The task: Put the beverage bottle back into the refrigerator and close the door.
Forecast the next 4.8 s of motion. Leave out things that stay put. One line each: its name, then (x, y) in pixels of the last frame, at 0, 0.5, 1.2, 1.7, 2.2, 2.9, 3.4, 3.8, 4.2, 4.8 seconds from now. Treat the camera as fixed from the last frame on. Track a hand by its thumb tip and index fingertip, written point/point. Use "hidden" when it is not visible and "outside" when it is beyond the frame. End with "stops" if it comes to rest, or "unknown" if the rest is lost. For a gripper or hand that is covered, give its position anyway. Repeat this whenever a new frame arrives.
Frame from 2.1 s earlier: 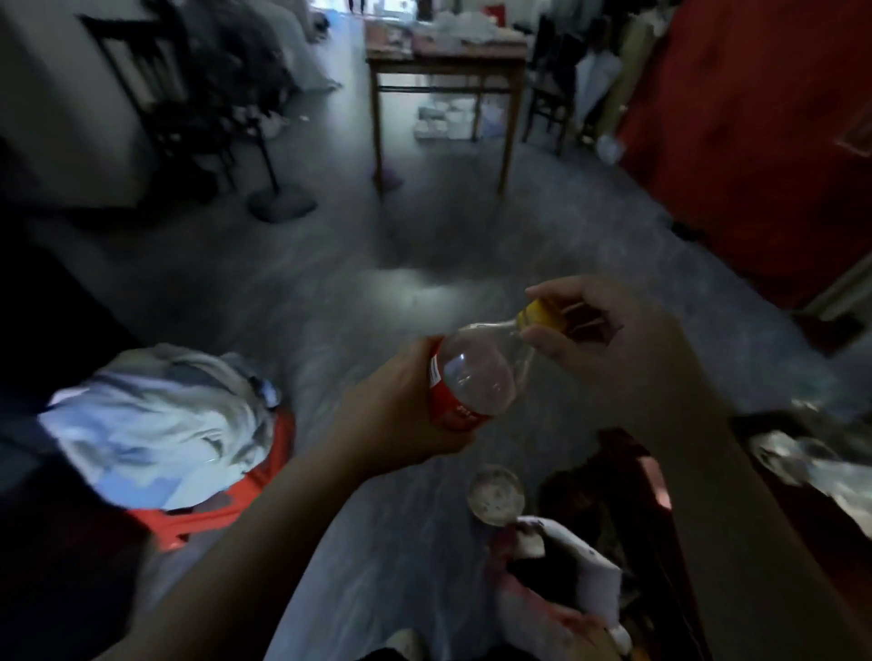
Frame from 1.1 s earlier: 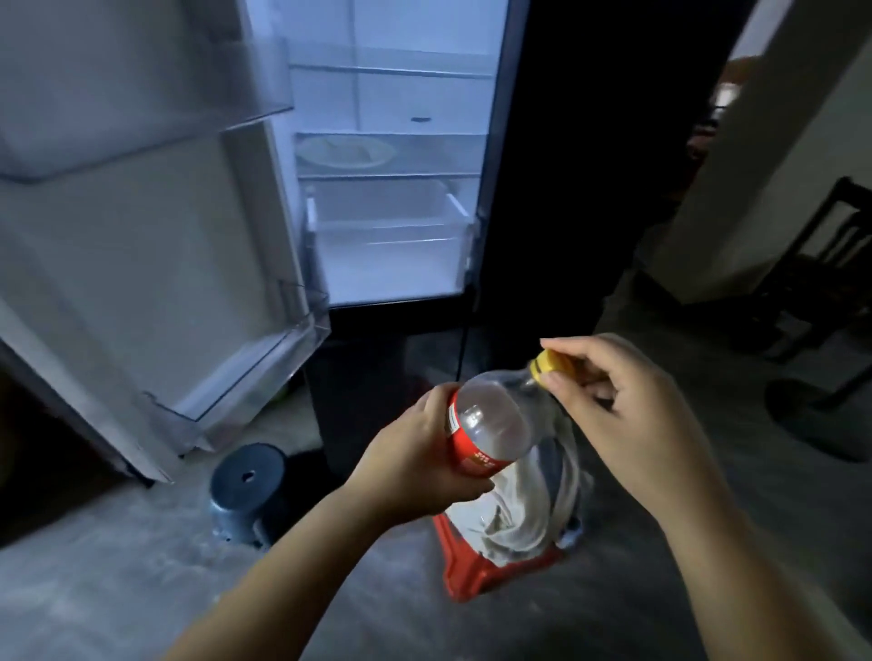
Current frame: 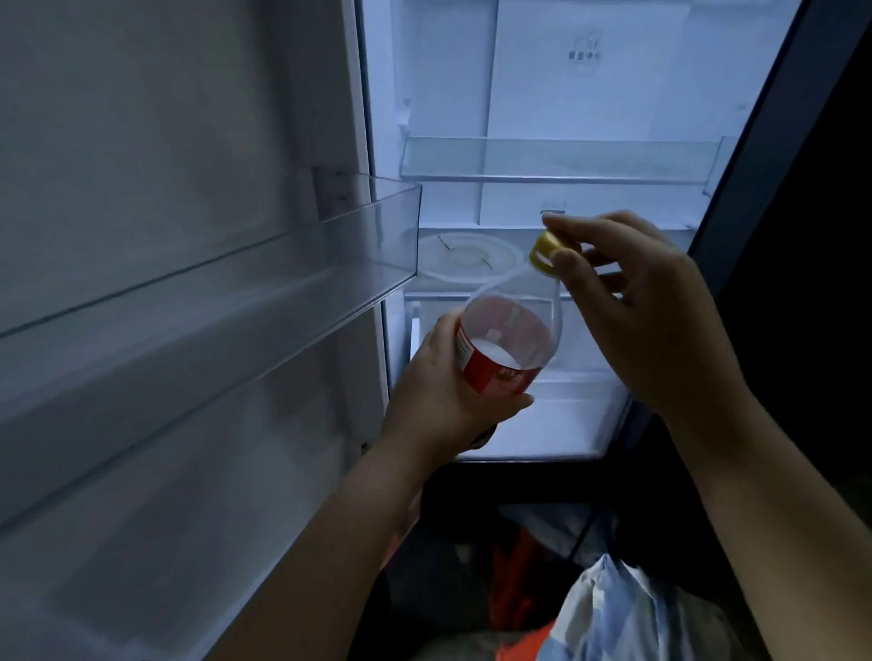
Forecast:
cola bottle with red label: (501, 348) (524, 291) (525, 297) (522, 296) (523, 295) (523, 297) (521, 298) (520, 303) stops
yellow bottle cap: (548, 252) (552, 200) (541, 199) (543, 198) (539, 195) (535, 204) (532, 199) (549, 196) hidden hidden
left hand: (536, 398)/(483, 311) (558, 318)/(504, 260) (555, 321)/(509, 268) (553, 320)/(506, 271) (550, 320)/(506, 269) (551, 322)/(505, 272) (550, 324)/(504, 277) (549, 334)/(505, 280) stops
right hand: (554, 251)/(545, 212) (555, 201)/(540, 174) (534, 198)/(548, 194) (557, 194)/(525, 187) (515, 194)/(555, 192) (534, 204)/(524, 192) (519, 203)/(537, 186) (523, 199)/(555, 195) (526, 202)/(543, 205) (529, 201)/(557, 206)

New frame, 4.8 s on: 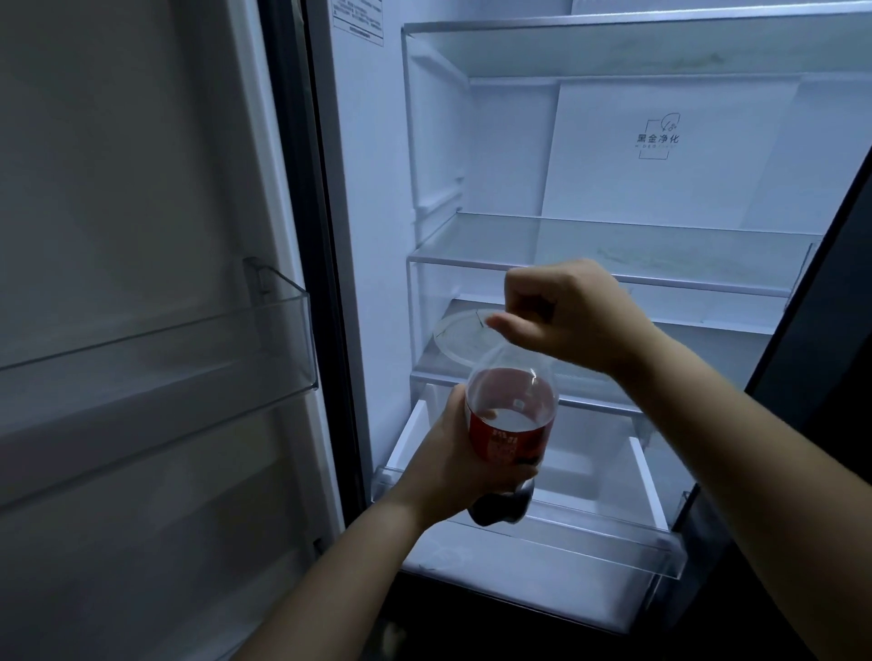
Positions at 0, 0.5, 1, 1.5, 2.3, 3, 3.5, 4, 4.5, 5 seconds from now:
cola bottle with red label: (510, 423) (507, 422) (508, 419) (502, 404) (519, 441) (515, 489) (517, 489) (520, 433) stops
yellow bottle cap: hidden hidden (527, 311) (522, 304) (611, 427) (580, 498) (584, 500) stops
clear refrigerator drawer: (534, 497) (534, 497) (534, 497) (534, 497) (534, 497) (534, 497) (534, 497) (534, 497) (518, 494) (519, 485)
left hand: (534, 465)/(497, 387) (538, 464)/(494, 385) (539, 463)/(494, 384) (534, 452)/(498, 391) (520, 475)/(540, 403) (505, 508)/(525, 459) (524, 494)/(531, 443) (500, 504)/(491, 459) (488, 546)/(484, 488) (497, 532)/(484, 477)
right hand: (486, 312)/(531, 318) (483, 307)/(529, 313) (494, 298)/(533, 313) (599, 500)/(602, 505) (600, 499)/(610, 521) (604, 500)/(613, 526) (603, 496)/(612, 521) (603, 502)/(610, 522) (570, 563)/(602, 512) (561, 551)/(601, 502)

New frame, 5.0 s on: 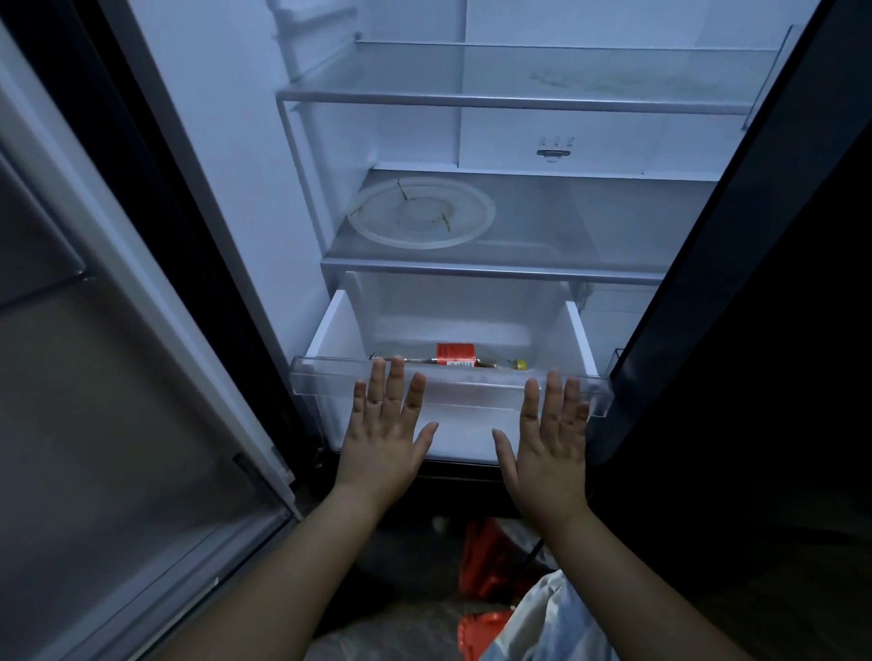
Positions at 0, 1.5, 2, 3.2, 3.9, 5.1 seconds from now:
clear refrigerator drawer: (452, 368) (462, 318) (471, 329) (471, 329) (471, 329) hidden
dark refrigerator door: (109, 395) (109, 395) (109, 395) (109, 395) (233, 441) (417, 311)
left hand: (433, 418)/(412, 365) (429, 338)/(424, 280) (380, 423)/(384, 373) outside outside outside
right hand: (499, 424)/(537, 373) (501, 355)/(525, 287) (436, 413)/(453, 363) outside outside outside

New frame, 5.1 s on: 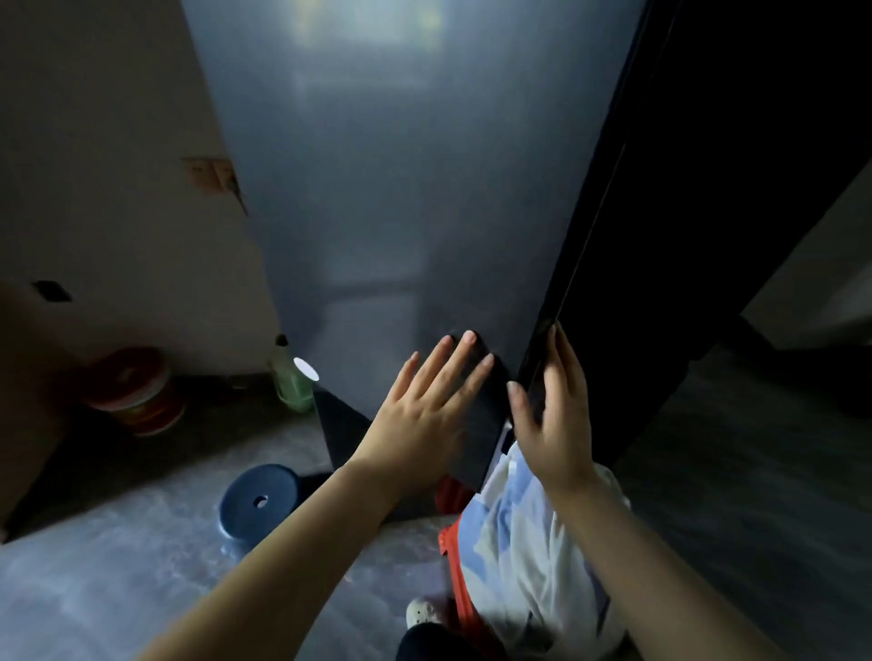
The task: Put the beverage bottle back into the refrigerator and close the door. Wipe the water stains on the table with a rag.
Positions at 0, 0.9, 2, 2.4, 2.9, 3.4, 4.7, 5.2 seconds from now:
dark refrigerator door: (416, 204) (439, 176) (398, 180) (398, 180) hidden hidden hidden hidden
left hand: (458, 437)/(482, 357) (436, 294)/(464, 240) (396, 294)/(381, 241) (99, 365)/(35, 342) unknown
right hand: (515, 372)/(545, 333) (542, 291)/(545, 245) (458, 263)/(472, 229) (226, 314)/(225, 266) outside unknown

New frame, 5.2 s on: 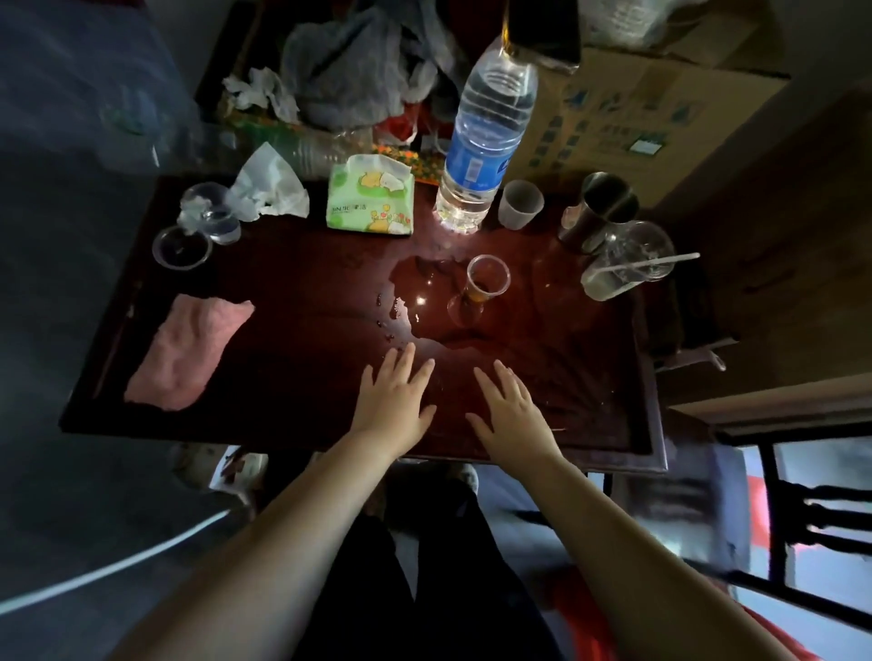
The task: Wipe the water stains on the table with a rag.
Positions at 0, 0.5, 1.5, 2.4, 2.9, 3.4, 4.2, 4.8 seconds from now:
small clear plastic cup: (485, 281) (485, 281) (491, 269) (619, 333) (624, 336) stops
left hand: (435, 400)/(430, 351) (431, 402)/(420, 357) (432, 398)/(419, 358) (430, 398)/(421, 359) (431, 398)/(421, 359) (428, 405)/(420, 360) (254, 413)/(220, 373) (194, 386)/(206, 344)
right hand: (468, 409)/(481, 361) (471, 392)/(471, 360) (479, 283)/(488, 234) (605, 339)/(632, 302) (611, 347)/(635, 308) (480, 403)/(479, 358) (378, 412)/(366, 376) (381, 412)/(365, 376)

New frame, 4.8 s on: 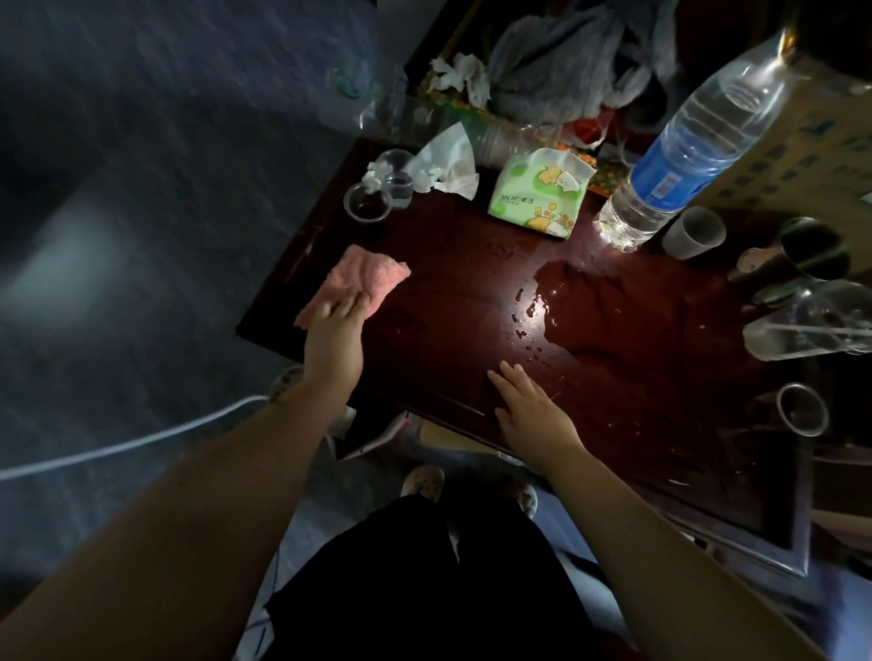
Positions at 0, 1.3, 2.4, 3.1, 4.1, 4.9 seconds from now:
pink rag: (353, 286) (504, 301) (536, 295) (584, 277) (579, 283) (607, 284)
left hand: (343, 326)/(360, 292) (522, 317)/(509, 281) (550, 323)/(546, 290) (584, 300)/(609, 268) (513, 320)/(508, 286) (517, 322)/(505, 290)
right hand: (499, 402)/(491, 363) (635, 420)/(641, 404) (632, 424)/(641, 400) (633, 422)/(641, 401) (632, 396)/(637, 377) (600, 276)/(624, 268)

